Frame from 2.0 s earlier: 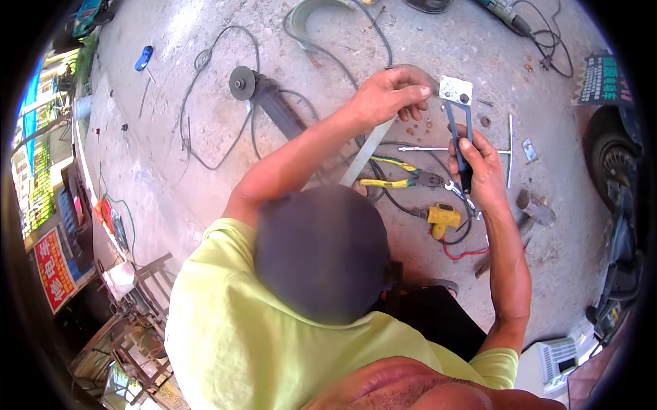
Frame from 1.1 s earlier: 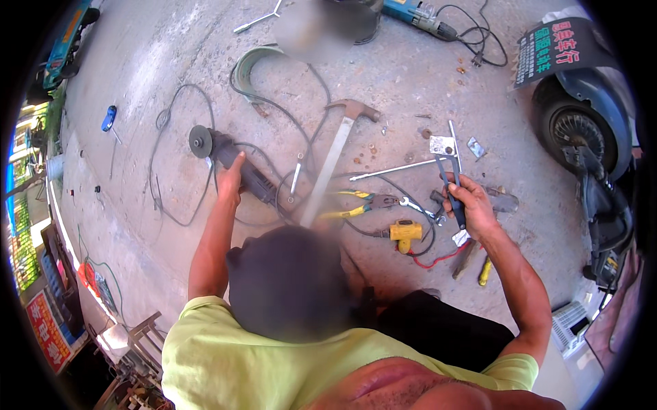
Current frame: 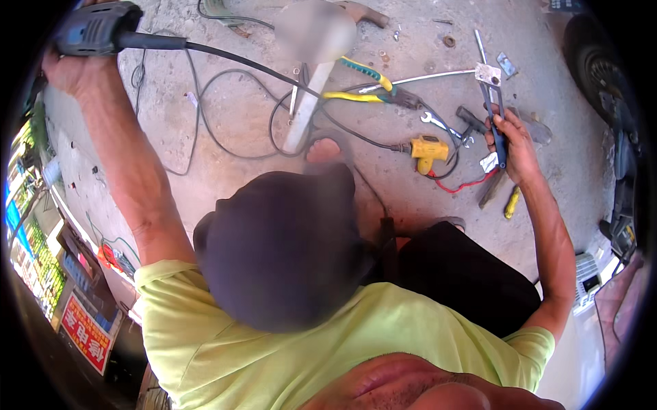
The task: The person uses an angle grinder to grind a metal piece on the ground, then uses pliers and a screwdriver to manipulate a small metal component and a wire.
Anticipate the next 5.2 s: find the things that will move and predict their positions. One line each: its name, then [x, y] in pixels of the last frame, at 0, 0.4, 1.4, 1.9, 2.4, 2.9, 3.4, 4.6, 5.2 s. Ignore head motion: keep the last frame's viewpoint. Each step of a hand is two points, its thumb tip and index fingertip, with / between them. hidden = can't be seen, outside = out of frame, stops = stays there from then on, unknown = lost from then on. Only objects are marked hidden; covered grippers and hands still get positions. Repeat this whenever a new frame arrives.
dark grey angle grinder: [92, 31] [137, 1] [352, 1] [340, 7] [339, 12] [342, 26] [430, 56] [421, 52] [422, 51]
black bracket with silver metal plate: [494, 105] [500, 104] [414, 38] [412, 40] [401, 48] [476, 80] [488, 84] [479, 78] [474, 80]
right hand: [499, 119]/[490, 110] [501, 114]/[492, 104] [383, 67]/[394, 37] [406, 73]/[392, 46] [383, 80]/[376, 50] [473, 98]/[466, 84] [487, 96]/[480, 95] [475, 92]/[473, 95] [471, 92]/[470, 97]

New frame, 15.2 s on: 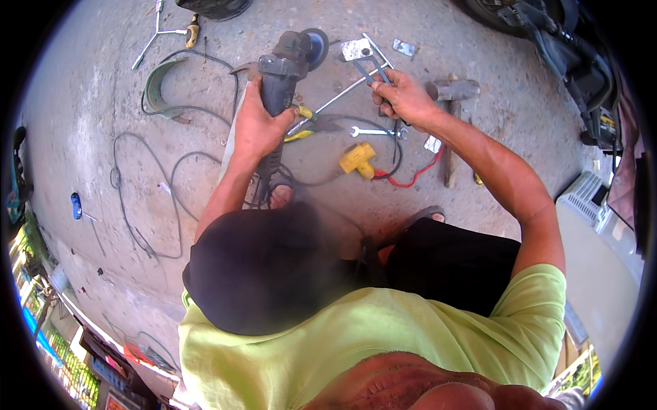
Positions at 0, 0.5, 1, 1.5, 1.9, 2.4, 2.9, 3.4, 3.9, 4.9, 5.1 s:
dark grey angle grinder: [279, 84] [286, 89] [314, 70] [325, 69] [323, 70] [288, 90] [219, 154] [197, 168] [197, 173] [185, 171] [186, 171]
black bracket with silver metal plate: [370, 70] [374, 66] [367, 75] [373, 77] [372, 81] [399, 83] [423, 56] [403, 49] [396, 43] [391, 34] [395, 39]
left hand: [291, 108]/[261, 78] [276, 71]/[297, 74] [292, 41]/[317, 45] [304, 40]/[328, 44] [306, 42]/[329, 49] [274, 78]/[298, 71] [203, 164]/[225, 133] [189, 176]/[206, 152] [188, 178]/[205, 156] [174, 175]/[191, 160] [174, 173]/[190, 161]
right hand: [375, 86]/[372, 89] [367, 90]/[372, 80] [353, 116]/[359, 82] [353, 123]/[364, 81] [354, 125]/[365, 85] [397, 109]/[398, 97] [424, 74]/[422, 73] [404, 66]/[404, 62] [398, 60]/[396, 57] [398, 32]/[384, 37] [402, 45]/[391, 42]

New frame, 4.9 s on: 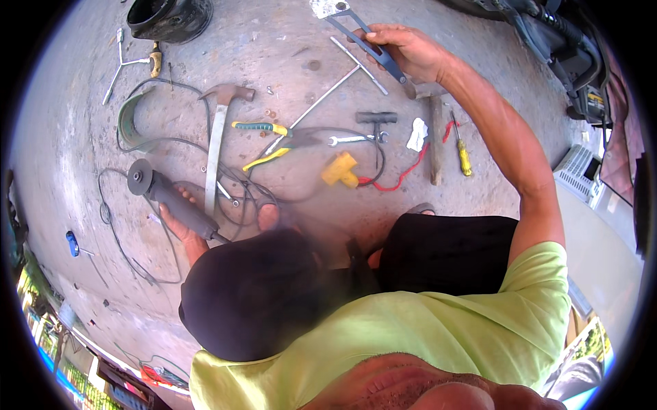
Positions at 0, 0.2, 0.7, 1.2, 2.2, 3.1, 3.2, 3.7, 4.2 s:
black bracket with silver metal plate: [359, 36] [364, 40] [354, 46] [305, 68] [277, 136] [227, 151] [228, 151] [241, 147] [242, 143]
left hand: [162, 206]/[175, 187] [161, 204]/[175, 188] [166, 203]/[179, 196] [226, 166]/[224, 148] [259, 121]/[290, 116] [228, 142]/[233, 131] [229, 142]/[234, 132] [246, 141]/[251, 135] [250, 140]/[254, 134]
right hand: [367, 33]/[353, 40] [372, 46]/[361, 43] [371, 60]/[358, 51] [329, 84]/[308, 67] [301, 113]/[300, 103] [360, 85]/[362, 78] [348, 92]/[348, 86] [281, 95]/[275, 86] [270, 89]/[265, 82]

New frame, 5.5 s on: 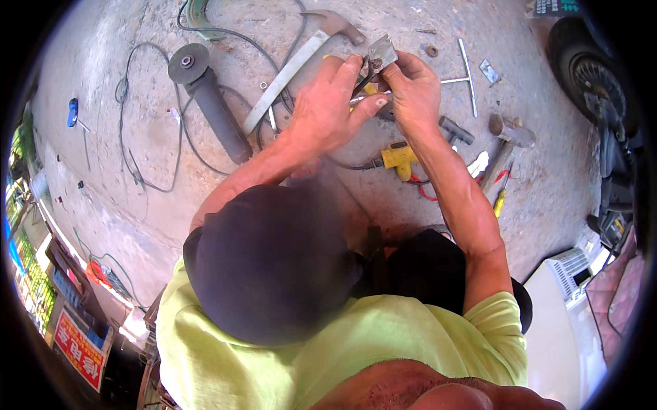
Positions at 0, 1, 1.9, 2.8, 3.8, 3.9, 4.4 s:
black bracket with silver metal plate: [374, 66] [382, 94] [389, 103] [297, 87] [257, 101] [254, 105] [234, 199]
left hand: [372, 92]/[361, 58] [370, 95]/[378, 99] [375, 105]/[377, 107] [287, 65]/[328, 69] [281, 104]/[290, 93] [276, 109]/[285, 98] [250, 192]/[254, 179]
right hand: [379, 64]/[378, 57] [392, 81]/[386, 72] [402, 93]/[392, 79] [440, 69]/[442, 67] [380, 159]/[379, 151] [381, 160]/[380, 153] [352, 91]/[349, 83]

